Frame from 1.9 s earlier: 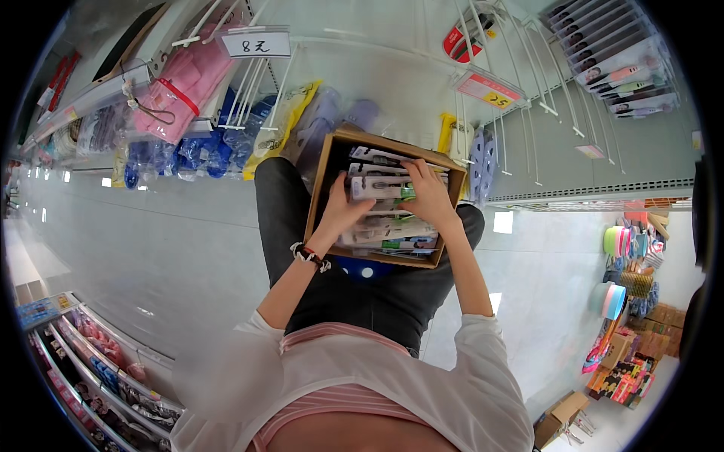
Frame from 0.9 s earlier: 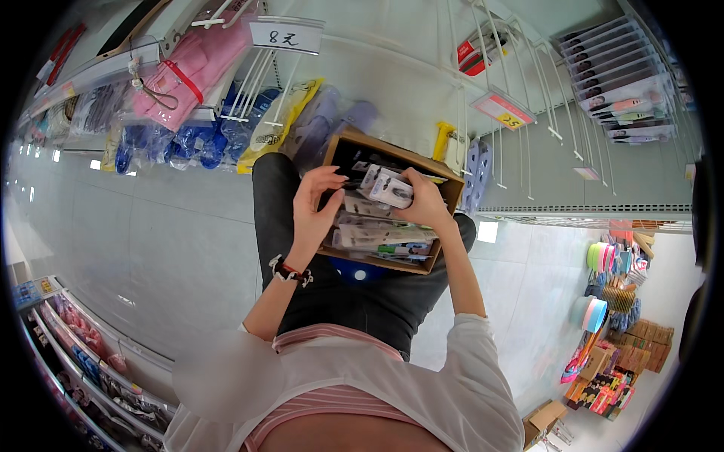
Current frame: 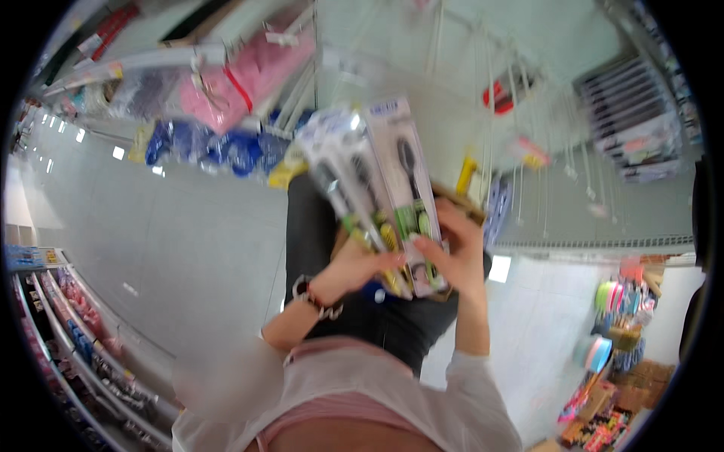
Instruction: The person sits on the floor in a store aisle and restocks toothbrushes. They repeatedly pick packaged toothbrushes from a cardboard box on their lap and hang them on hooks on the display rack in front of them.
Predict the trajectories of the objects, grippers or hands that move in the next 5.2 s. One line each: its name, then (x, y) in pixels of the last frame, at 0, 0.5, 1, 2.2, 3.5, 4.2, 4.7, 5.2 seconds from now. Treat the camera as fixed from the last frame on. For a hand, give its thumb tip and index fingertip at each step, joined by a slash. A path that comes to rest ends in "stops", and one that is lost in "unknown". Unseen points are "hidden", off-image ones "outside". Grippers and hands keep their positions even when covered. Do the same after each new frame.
green toothbrush pack: (409, 194) (365, 17) outside outside stops
yellow toothbrush pack: (371, 198) (317, 186) (301, 180) (290, 154) hidden hidden hidden hidden
yellow toothbrush pack: hidden hidden hidden hidden (332, 151) (351, 135) (350, 146) (288, 132)
yellow toothbrush pack: (342, 203) (288, 187) (276, 184) (265, 170) (272, 134) (295, 131) (291, 140) (239, 160)
left hand: (401, 262)/(404, 228) (352, 238)/(355, 218) (331, 237)/(334, 216) (339, 205)/(333, 189) (336, 189)/(359, 159) (345, 194)/(373, 184) (357, 216)/(373, 192) (308, 176)/(319, 155)
right hand: (415, 246)/(420, 222) (384, 68)/(372, 36) outside (339, 247)/(362, 223) unknown

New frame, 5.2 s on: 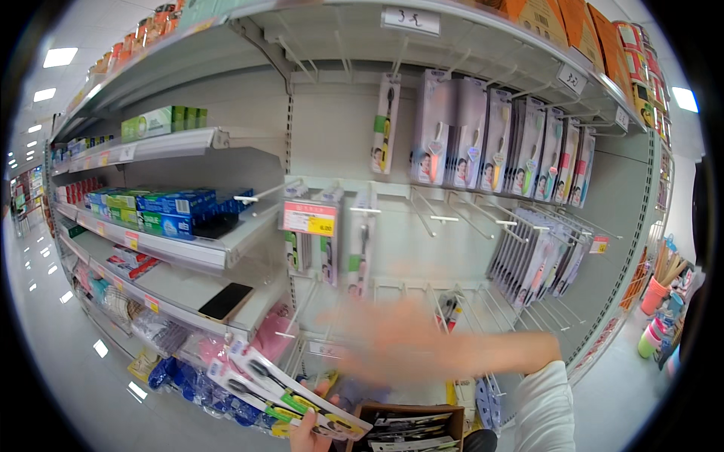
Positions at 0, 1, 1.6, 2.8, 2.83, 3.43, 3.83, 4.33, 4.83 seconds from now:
yellow toothbrush pack: (296, 390) (442, 109) (431, 112) (389, 123) (389, 123) (389, 123) (389, 123) (389, 123) hidden
yellow toothbrush pack: (266, 403) (323, 388) (339, 394) (356, 288) (369, 251) (441, 96) (429, 106) (419, 116) hidden
left hand: (313, 413)/(318, 402) (351, 410)/(364, 433) (359, 422)/(373, 433) (407, 404)/(415, 386) (419, 413)/(428, 401) (400, 445)/(399, 436) (395, 449)/(393, 438) outside/(387, 447) outside/(380, 451)
right hand: (351, 342)/(327, 309) (462, 127)/(455, 91) (432, 113)/(431, 87) (432, 337)/(403, 299) (444, 309)/(419, 266) (462, 124)/(459, 87) (448, 129)/(445, 101) (429, 134)/(430, 112) (432, 216)/(449, 157)

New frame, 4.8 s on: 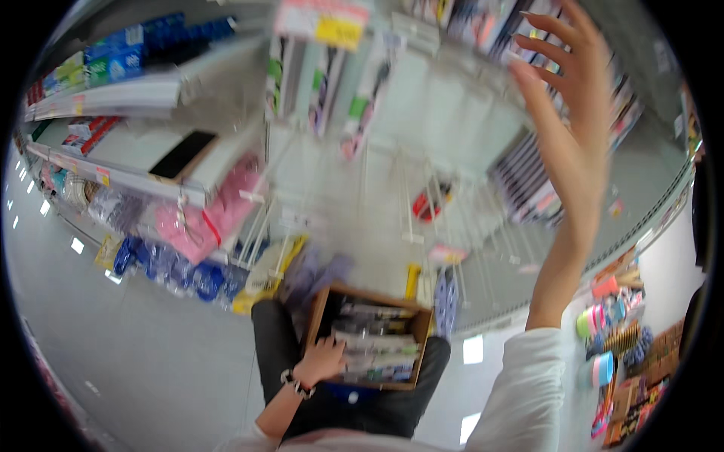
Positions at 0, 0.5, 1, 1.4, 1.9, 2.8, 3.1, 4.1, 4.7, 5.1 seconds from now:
green toothbrush pack: hidden hidden hidden hidden hidden (379, 336) (363, 316) (275, 126) (251, 84) (254, 97)
green toothbrush pack: hidden hidden hidden hidden hidden (358, 335) (337, 324) (280, 320) (264, 312) (250, 312)
green toothbrush pack: hidden hidden hidden hidden hidden hidden hidden (303, 307) (287, 298) (271, 300)
left hand: (344, 362)/(341, 345) (337, 372)/(339, 339) (340, 371)/(333, 336) (348, 371)/(341, 334) (368, 369)/(366, 330) (378, 380)/(378, 356) (375, 365)/(367, 339) (323, 361)/(321, 348) (301, 351)/(304, 342) (288, 351)/(292, 339)
right hand: (516, 66)/(556, 10) (413, 369)/(421, 336) (376, 370)/(381, 338) (377, 368)/(383, 336) (386, 358)/(391, 335) (367, 358)/(376, 328) (374, 355)/(379, 345) (318, 174)/(315, 151) (283, 122)/(284, 84) (285, 137)/(279, 100)

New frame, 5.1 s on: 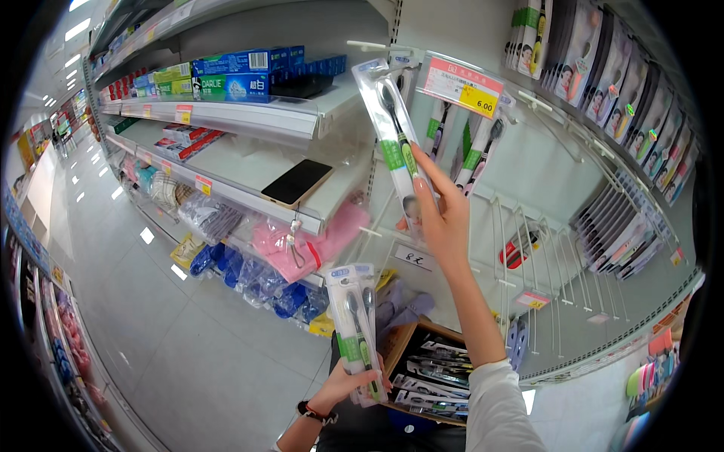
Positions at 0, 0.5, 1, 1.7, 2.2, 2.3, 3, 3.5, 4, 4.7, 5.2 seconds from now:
green toothbrush pack: (395, 145) (403, 123) (403, 123) hidden hidden hidden hidden hidden hidden hidden hidden
green toothbrush pack: (351, 333) (344, 328) (339, 289) (401, 152) (404, 144) (406, 140) (393, 123) (393, 123) hidden hidden hidden
green toothbrush pack: (369, 325) (364, 326) (358, 276) (361, 297) (355, 294) (355, 295) (326, 293) (366, 248) (402, 144) (388, 116) (388, 116)
yellow toothbrush pack: hidden hidden hidden (326, 288) (317, 285) (316, 287) (287, 303) (316, 297) (324, 299) (322, 298) (438, 289)
left hand: (376, 372)/(380, 363) (373, 369)/(378, 358) (384, 324)/(380, 310) (353, 320)/(388, 321) (330, 313)/(379, 318) (333, 315)/(381, 318) (330, 312)/(350, 287) (366, 315)/(386, 298) (361, 325)/(385, 344) (334, 320)/(364, 311) (448, 351)/(452, 310)
right hand: (419, 184)/(414, 150) (405, 168)/(419, 125) (388, 346)/(400, 322) (435, 203)/(429, 196) (432, 188)/(425, 185) (429, 175)/(421, 174) (392, 287)/(392, 278) (409, 300)/(412, 282) (419, 188)/(417, 184) (411, 175)/(426, 158) (482, 332)/(482, 292)

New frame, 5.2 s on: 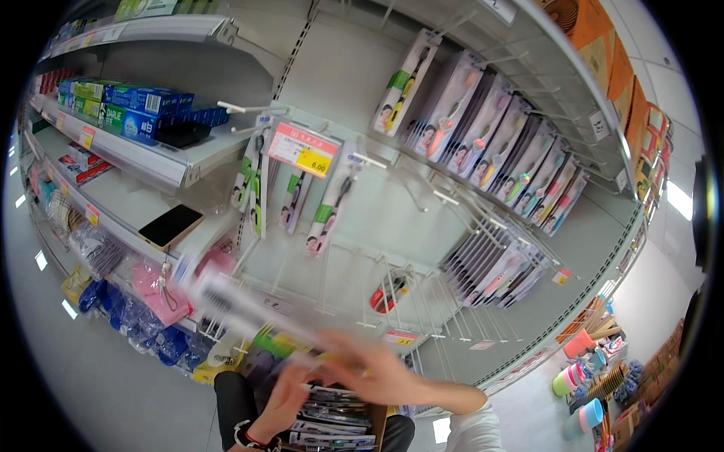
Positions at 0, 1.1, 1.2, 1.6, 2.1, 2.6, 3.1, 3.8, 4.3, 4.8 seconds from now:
yellow toothbrush pack: (277, 328) (485, 73) (484, 75) (472, 82) (416, 90) stops
left hand: (308, 387)/(305, 350) (304, 438)/(305, 430) (307, 439)/(310, 429) (308, 433)/(303, 426) (306, 446)/(298, 431) (292, 449)/(288, 434) (291, 444)/(283, 428) (291, 437)/(287, 417) (289, 444)/(288, 432) (295, 432)/(296, 430)
right hand: (329, 366)/(320, 330) (490, 111)/(492, 83) (492, 115)/(495, 85) (488, 118)/(485, 90) (459, 135)/(480, 107) (391, 414)/(388, 406) (346, 440)/(346, 423) (340, 446)/(340, 431) (345, 444)/(346, 430) (355, 435)/(353, 417)

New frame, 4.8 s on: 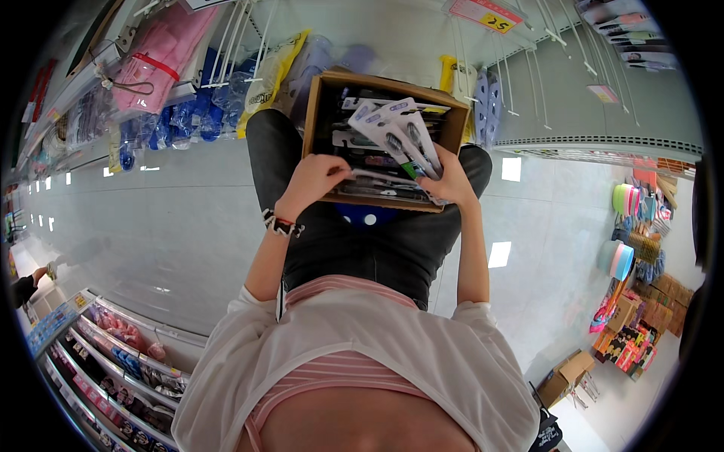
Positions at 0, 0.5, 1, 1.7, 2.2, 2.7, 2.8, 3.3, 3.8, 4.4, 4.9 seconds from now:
blue toothbrush pack: (416, 145) (402, 156) (343, 131) (265, 55) hidden hidden hidden hidden hidden hidden hidden
blue toothbrush pack: hidden (376, 157) (319, 140) (260, 113) (263, 115) (267, 119) (270, 117) (263, 115) (248, 130) (115, 115) (106, 3)
bunch of blue toothbrush packs: (381, 136) (356, 173) (296, 151) (218, 123) (220, 126) (223, 130) (225, 128) (221, 128) (208, 144) (102, 150) (112, 136)
left hand: (344, 176)/(346, 171) (328, 128)/(331, 144) (320, 152)/(336, 140) (263, 139)/(285, 123) (273, 166)/(291, 141) (275, 162)/(289, 139) (272, 158)/(288, 136) (263, 159)/(280, 139) (248, 163)/(267, 143) (154, 144)/(176, 85) (93, 125)/(126, 51)
right hand: (420, 179)/(420, 150) (393, 190)/(391, 163) (332, 168)/(331, 157) (329, 111)/(335, 60) unknown

